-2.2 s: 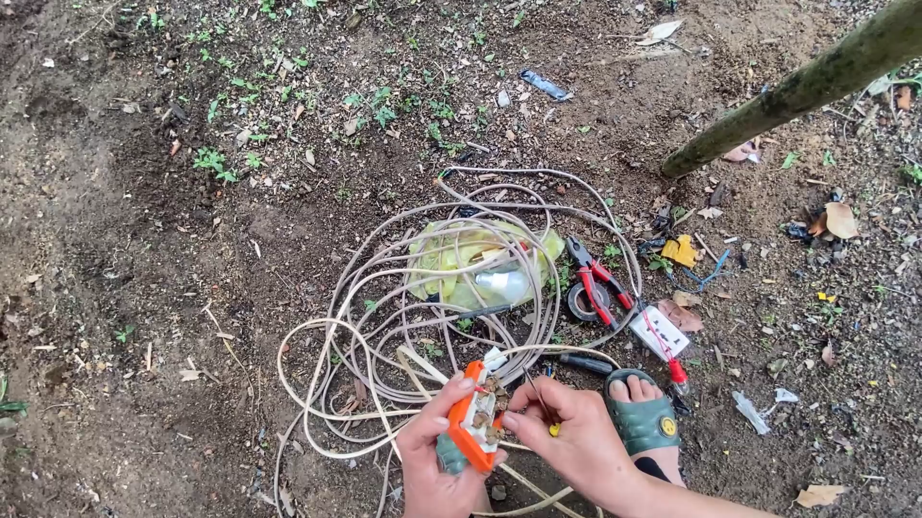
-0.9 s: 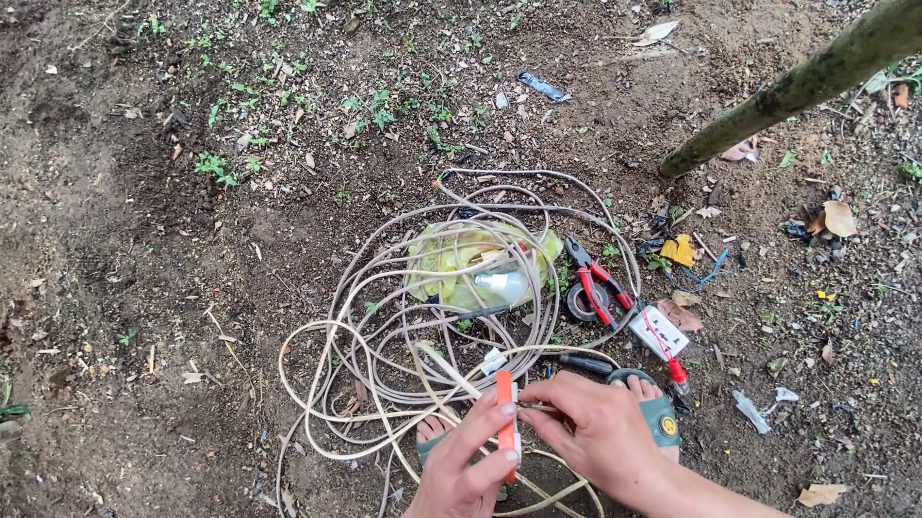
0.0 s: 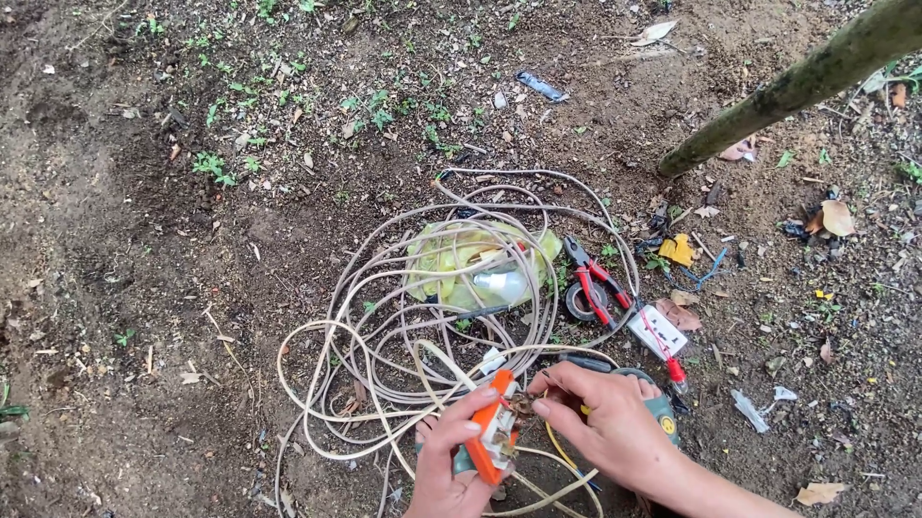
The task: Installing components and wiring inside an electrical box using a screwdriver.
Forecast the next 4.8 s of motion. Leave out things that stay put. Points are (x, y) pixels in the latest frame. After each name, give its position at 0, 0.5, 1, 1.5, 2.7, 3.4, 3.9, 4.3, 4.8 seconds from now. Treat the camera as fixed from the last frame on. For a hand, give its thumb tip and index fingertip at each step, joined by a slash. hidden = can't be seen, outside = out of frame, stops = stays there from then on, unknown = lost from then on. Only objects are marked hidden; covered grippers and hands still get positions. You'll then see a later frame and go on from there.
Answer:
orange electrical socket box: (493, 427) (493, 426) (492, 426) (489, 421) (489, 423) (479, 455) (475, 440) (473, 432) (481, 438)
yellow-handled screwdriver: hidden hidden hidden hidden hidden (519, 453) (521, 435) (521, 433) hidden
left hand: (514, 464)/(479, 429) (499, 466)/(466, 387) (492, 458)/(470, 378) (491, 452)/(461, 373) (509, 464)/(463, 384) (451, 501)/(451, 461) (502, 479)/(435, 435) (478, 473)/(430, 400) (483, 462)/(454, 385)
right hand: (543, 406)/(541, 400) (557, 409)/(538, 388) (577, 449)/(518, 399) (570, 459)/(531, 431) (575, 454)/(545, 426) (530, 461)/(523, 479) (554, 448)/(531, 429) (558, 450)/(532, 431) (573, 484)/(520, 433)

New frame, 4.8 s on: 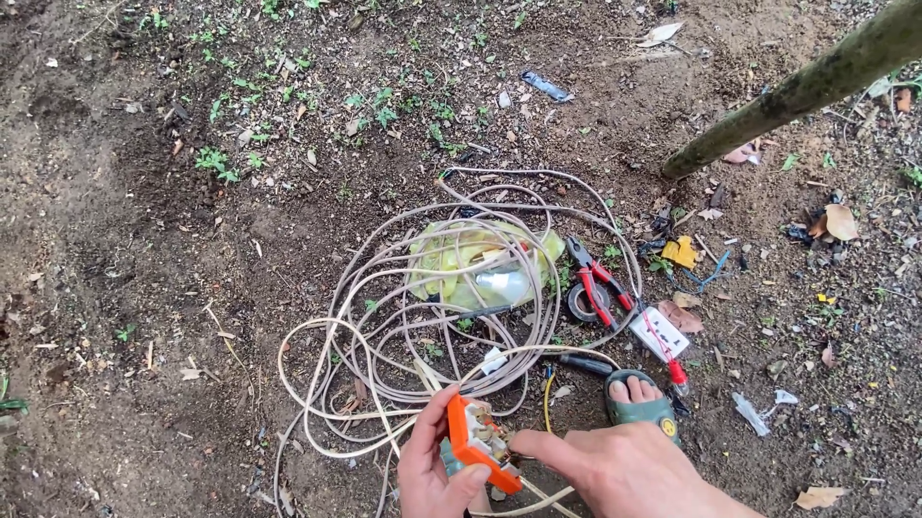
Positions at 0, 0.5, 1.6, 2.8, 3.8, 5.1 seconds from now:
left hand: (485, 467)/(456, 389) (497, 458)/(474, 390) (481, 461)/(460, 389) (470, 453)/(448, 381) (512, 488)/(481, 400) (483, 447)/(456, 377)
right hand: (575, 490)/(522, 438) (558, 481)/(514, 454) (572, 495)/(515, 457) (562, 460)/(520, 422) (571, 490)/(528, 448) (533, 469)/(496, 435)

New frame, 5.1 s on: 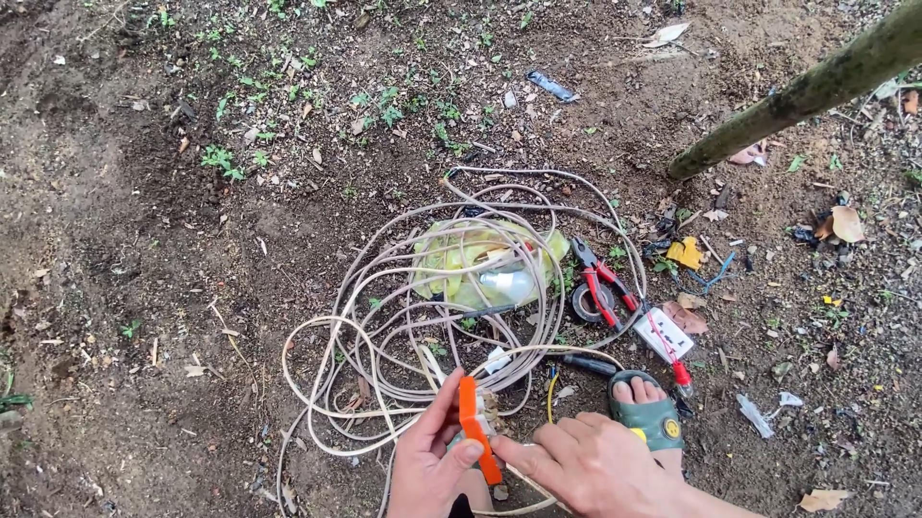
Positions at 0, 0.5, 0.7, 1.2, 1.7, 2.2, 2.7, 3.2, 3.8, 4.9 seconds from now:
orange electrical socket box: (480, 429) (478, 427) (476, 428) (472, 429) (472, 430) (461, 426) (421, 416) (418, 412) (432, 435) (438, 424)
yellow-handled screwdriver: hidden hidden (532, 439) (530, 439) (529, 437) (533, 429) (543, 408) (539, 431) hidden (551, 451)
left hand: (485, 446)/(459, 376) (481, 465)/(448, 379) (479, 468)/(444, 382) (471, 459)/(439, 383) (468, 456)/(439, 384) (445, 462)/(438, 369) (381, 397)/(423, 355) (397, 403)/(420, 360) (410, 452)/(437, 375) (426, 444)/(449, 377)
right hand: (536, 468)/(499, 435) (560, 447)/(534, 421) (555, 446)/(529, 432) (550, 449)/(527, 436) (549, 448)/(528, 440) (544, 440)/(531, 431) (550, 424)/(530, 415) (539, 453)/(511, 409) (554, 469)/(517, 438) (557, 463)/(516, 428)

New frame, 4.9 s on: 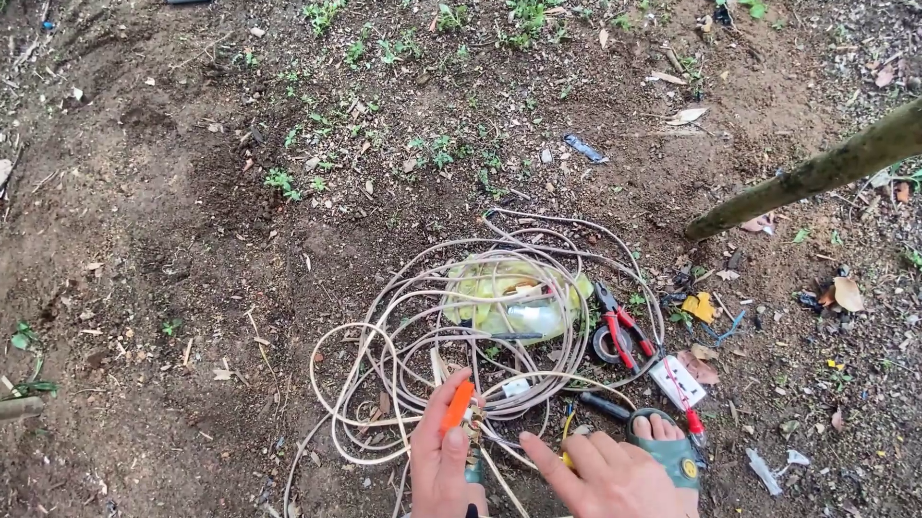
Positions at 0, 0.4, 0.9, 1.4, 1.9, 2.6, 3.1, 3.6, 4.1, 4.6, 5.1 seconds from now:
orange electrical socket box: (462, 413) (466, 421) (454, 421) (449, 419) (446, 418) (442, 415) (446, 409) (446, 403) (454, 405) stops
yellow-handled screwdriver: (565, 458) (520, 459) (549, 453) (543, 450) (546, 445) (539, 446) (543, 438) (535, 444) (520, 446) (515, 442) (541, 448)
left hand: (455, 424)/(472, 375) (459, 438)/(479, 381) (441, 431)/(459, 375) (437, 430)/(454, 375) (432, 425)/(449, 372) (424, 425)/(443, 372) (426, 416)/(447, 366) (440, 409)/(448, 366) (451, 408)/(459, 368) stops
right hand: (570, 471)/(532, 431) (550, 476)/(518, 468) (546, 470)/(544, 443) (555, 453)/(552, 446) (546, 459)/(544, 431) (556, 464)/(548, 445) (563, 452)/(550, 433) (544, 456)/(545, 468) (533, 457)/(521, 437) (549, 479)/(517, 432) (546, 481)/(512, 438)

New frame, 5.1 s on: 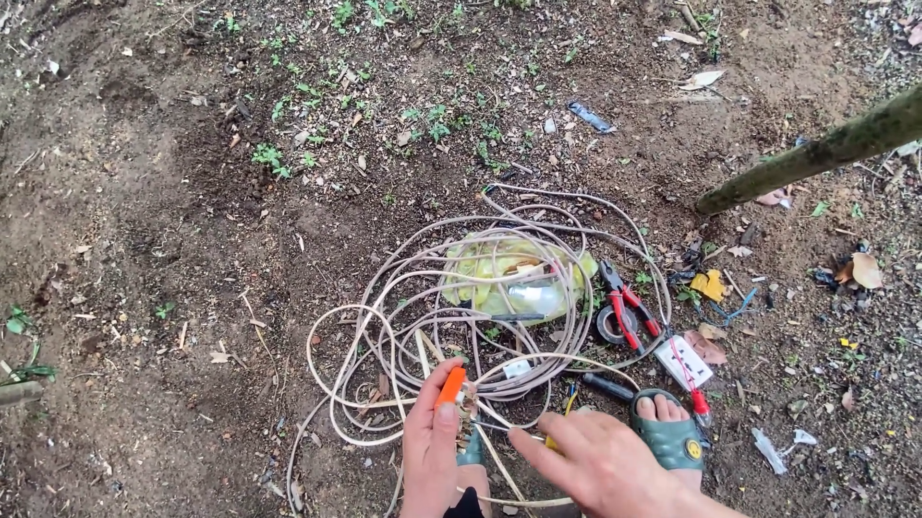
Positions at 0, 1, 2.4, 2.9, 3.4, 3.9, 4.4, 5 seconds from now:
orange electrical socket box: (457, 400) (467, 404) (463, 407) (565, 382) (688, 336) (722, 346) (727, 358) (638, 384)
yellow-handled screwdriver: (546, 440) (515, 446) (545, 413) (609, 392) (708, 372) hidden hidden (669, 394)
coiled white cable with plug: (464, 324) (464, 324) (464, 324) (464, 324) (458, 337) (453, 344) (397, 352) (304, 375)
left hand: (448, 400)/(459, 361) (464, 407)/(474, 369) (446, 393)/(461, 357) (545, 373)/(555, 328) (496, 400)/(491, 361) (469, 401)/(473, 396) (338, 386)/(347, 386) (173, 460)/(186, 423)
right hand: (551, 473)/(517, 430) (526, 453)/(527, 450) (565, 428)/(547, 403) (583, 422)/(569, 372) (692, 376)/(668, 340) (744, 385)/(700, 336) (753, 399)/(701, 351) (659, 420)/(628, 383)

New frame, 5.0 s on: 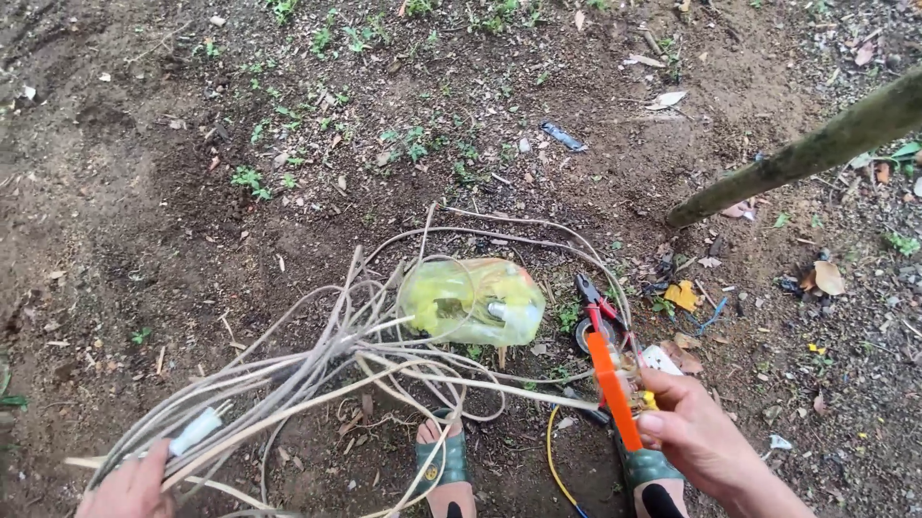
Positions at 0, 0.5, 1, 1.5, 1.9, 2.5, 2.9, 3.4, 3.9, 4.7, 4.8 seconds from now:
orange electrical socket box: (615, 390) (622, 394) (632, 410) (633, 411) (623, 420) (616, 405) (599, 387) (535, 406) (501, 418) (515, 428) (515, 427)
yellow-handled screwdriver: (645, 399) (662, 395) (675, 407) (674, 408) (665, 415) (660, 404) (643, 392) (597, 410) (608, 431) (596, 431) (596, 432)
coiled white cable with plug: (288, 388) (349, 391) stops
yellow plastic bag of parts: (471, 301) (471, 301) (490, 320) (523, 355) (516, 349) (532, 276) (533, 284) stops
left hand: (153, 480)/(167, 442) (448, 379)/(442, 352) (540, 396)/(538, 405) (506, 356)/(516, 349) (515, 327)/(514, 339) (496, 334)/(506, 293) (576, 404)/(554, 400) (538, 442)/(539, 367) (509, 456)/(508, 370) (525, 476)/(521, 380) (524, 476)/(520, 379)
right hand: (635, 425)/(606, 389) (643, 423)/(618, 383) (663, 434)/(631, 402) (665, 430)/(634, 404) (657, 442)/(617, 417) (648, 419)/(617, 402) (623, 408)/(605, 385) (566, 447)/(563, 386) (628, 447)/(608, 425) stops

